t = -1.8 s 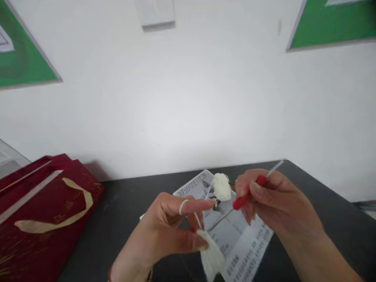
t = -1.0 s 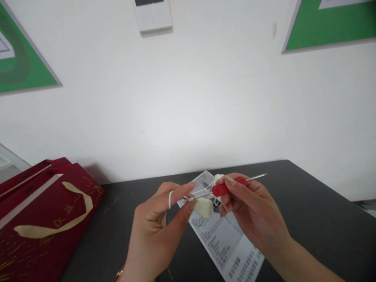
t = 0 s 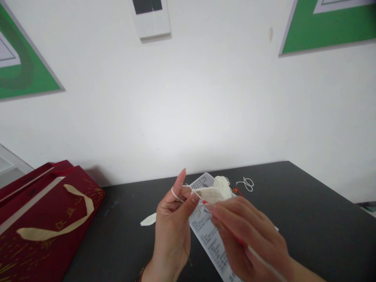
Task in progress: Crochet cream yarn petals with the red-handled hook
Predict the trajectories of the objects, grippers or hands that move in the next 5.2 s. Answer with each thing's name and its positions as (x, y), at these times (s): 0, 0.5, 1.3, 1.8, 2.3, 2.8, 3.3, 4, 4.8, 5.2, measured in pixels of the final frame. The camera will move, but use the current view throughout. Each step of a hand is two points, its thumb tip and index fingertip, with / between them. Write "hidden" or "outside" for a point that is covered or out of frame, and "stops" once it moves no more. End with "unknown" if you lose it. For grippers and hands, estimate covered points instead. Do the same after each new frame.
red-handled crochet hook: (230, 229) (229, 199) (239, 206) (244, 215) (218, 188) (219, 190) (219, 190) (221, 188) (241, 193) (250, 217)
cream crochet petal in progress: (209, 195) (201, 205) (194, 250) (182, 271) (196, 222) (207, 212) (206, 208) (203, 217) (200, 223) (197, 218)
left hand: (196, 191)/(184, 170) (190, 200)/(180, 175) (182, 230)/(179, 194) (180, 253)/(189, 217) (193, 217)/(196, 189) (203, 209)/(205, 187) (203, 202)/(201, 182) (202, 209)/(193, 177) (200, 215)/(198, 183) (198, 209)/(198, 181)
right hand: (215, 223)/(205, 203) (226, 200)/(217, 198) (239, 207)/(229, 209) (248, 217)/(238, 222) (216, 178)/(210, 185) (216, 179)/(213, 190) (216, 180)/(211, 191) (219, 177)/(213, 185) (240, 188)/(234, 197) (238, 219)/(229, 214)

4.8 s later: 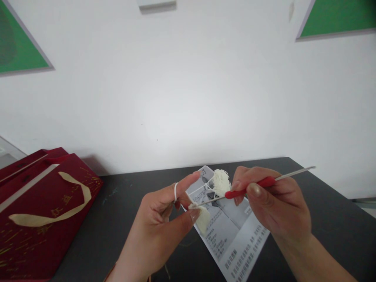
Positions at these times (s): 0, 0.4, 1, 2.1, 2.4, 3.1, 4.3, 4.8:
red-handled crochet hook: (250, 188) (262, 215) (231, 226) (227, 215) (212, 228) (215, 228) (209, 224) (242, 240)
cream crochet petal in progress: (201, 218) (199, 212) (201, 195) (200, 198) (197, 200) (198, 201) (193, 196) (194, 208)
left hand: (202, 209)/(201, 175) (199, 202)/(201, 173) (195, 189)/(178, 162) (191, 192)/(172, 155) (188, 193)/(166, 157) (190, 194)/(165, 153) (188, 192)/(158, 150) (188, 201)/(185, 184)
right hand: (249, 182)/(242, 192) (246, 215)/(237, 210) (218, 231)/(210, 213) (225, 223)/(213, 221) (211, 231)/(197, 234) (213, 228)/(199, 237) (215, 239)/(199, 232) (236, 245)/(219, 232)

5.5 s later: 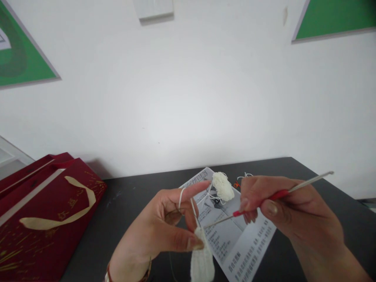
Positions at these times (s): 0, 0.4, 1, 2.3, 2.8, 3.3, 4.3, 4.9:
red-handled crochet hook: (261, 203) (266, 206) (221, 181) (230, 182) (223, 219) (239, 203) (253, 213) (225, 184)
cream crochet petal in progress: (201, 259) (199, 265) (204, 201) (203, 191) (205, 199) (189, 226) (166, 262) (191, 225)
left hand: (208, 253)/(210, 185) (208, 267)/(215, 196) (199, 202)/(200, 177) (197, 194)/(181, 167) (198, 191)/(187, 161) (185, 207)/(181, 170) (179, 246)/(193, 190) (197, 220)/(201, 187)
right hand: (263, 205)/(248, 211) (269, 208)/(254, 217) (223, 171)/(217, 177) (227, 174)/(220, 178) (217, 232)/(209, 223) (238, 207)/(228, 202) (260, 224)/(242, 221) (225, 173)/(220, 180)

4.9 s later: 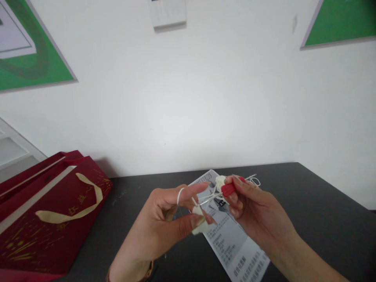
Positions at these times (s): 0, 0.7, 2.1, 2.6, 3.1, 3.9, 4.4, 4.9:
red-handled crochet hook: (233, 186) (230, 186) (215, 182) (215, 181) (218, 181) (214, 181) (209, 173) (203, 169)
cream crochet petal in progress: (201, 223) (213, 210) (203, 197) (203, 198) (203, 197) (203, 197) (200, 191) (197, 187)
small ball of cream yarn: (222, 183) (222, 183) (222, 183) (222, 183) (222, 183) (222, 183) (222, 183) (233, 191)
left hand: (206, 220)/(211, 187) (214, 195)/(213, 179) (205, 186)/(200, 165) (204, 183)/(204, 169) (204, 184)/(197, 163) (201, 181)/(195, 161) (194, 175)/(186, 157) (189, 172)/(180, 154)
right hand: (233, 175)/(228, 182) (227, 179)/(221, 184) (212, 178)/(207, 178) (214, 177)/(209, 176) (218, 174)/(214, 176) (212, 179)/(207, 178) (209, 212)/(202, 195) (221, 180)/(218, 178)

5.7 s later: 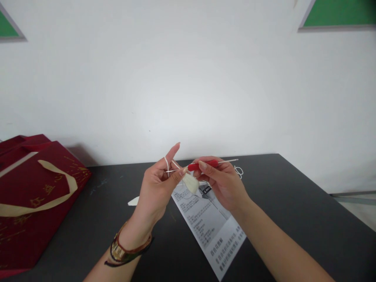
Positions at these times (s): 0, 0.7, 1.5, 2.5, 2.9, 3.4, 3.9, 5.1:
red-handled crochet hook: (203, 164) (206, 166) (204, 170) (211, 165) (219, 165) (233, 167) (242, 197) (224, 196)
cream crochet petal in progress: (190, 183) (189, 183) (189, 189) (188, 200) (190, 200) (189, 200) (187, 195) (185, 180)
left hand: (188, 168)/(180, 144) (187, 170)/(176, 143) (190, 176)/(178, 145) (190, 184)/(181, 152) (192, 186)/(190, 157) (187, 189)/(182, 158) (186, 182)/(181, 155) (181, 172)/(163, 145)
right hand: (198, 161)/(196, 161) (205, 161)/(203, 161) (200, 166)/(200, 170) (211, 158)/(207, 166) (217, 157)/(214, 167) (229, 167)/(225, 168) (221, 200)/(216, 196) (208, 192)/(197, 184)

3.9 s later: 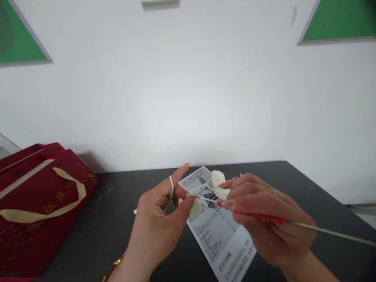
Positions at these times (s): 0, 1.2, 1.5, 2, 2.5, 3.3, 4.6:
red-handled crochet hook: (253, 213) (233, 212) (221, 214) (214, 220) (221, 215) (248, 239) (220, 178)
cream crochet petal in progress: (195, 207) (193, 192) (198, 195) (196, 198) (194, 198) (191, 201) (199, 201)
left hand: (194, 193)/(188, 166) (189, 184)/(171, 157) (189, 185)/(170, 157) (189, 190)/(173, 156) (188, 190)/(171, 152) (189, 193)/(178, 152) (195, 199)/(195, 169)
right hand: (230, 215)/(227, 212) (216, 205)/(207, 199) (214, 215)/(205, 212) (212, 226)/(198, 223) (213, 216)/(204, 213) (228, 231)/(217, 221) (219, 169)/(214, 176)

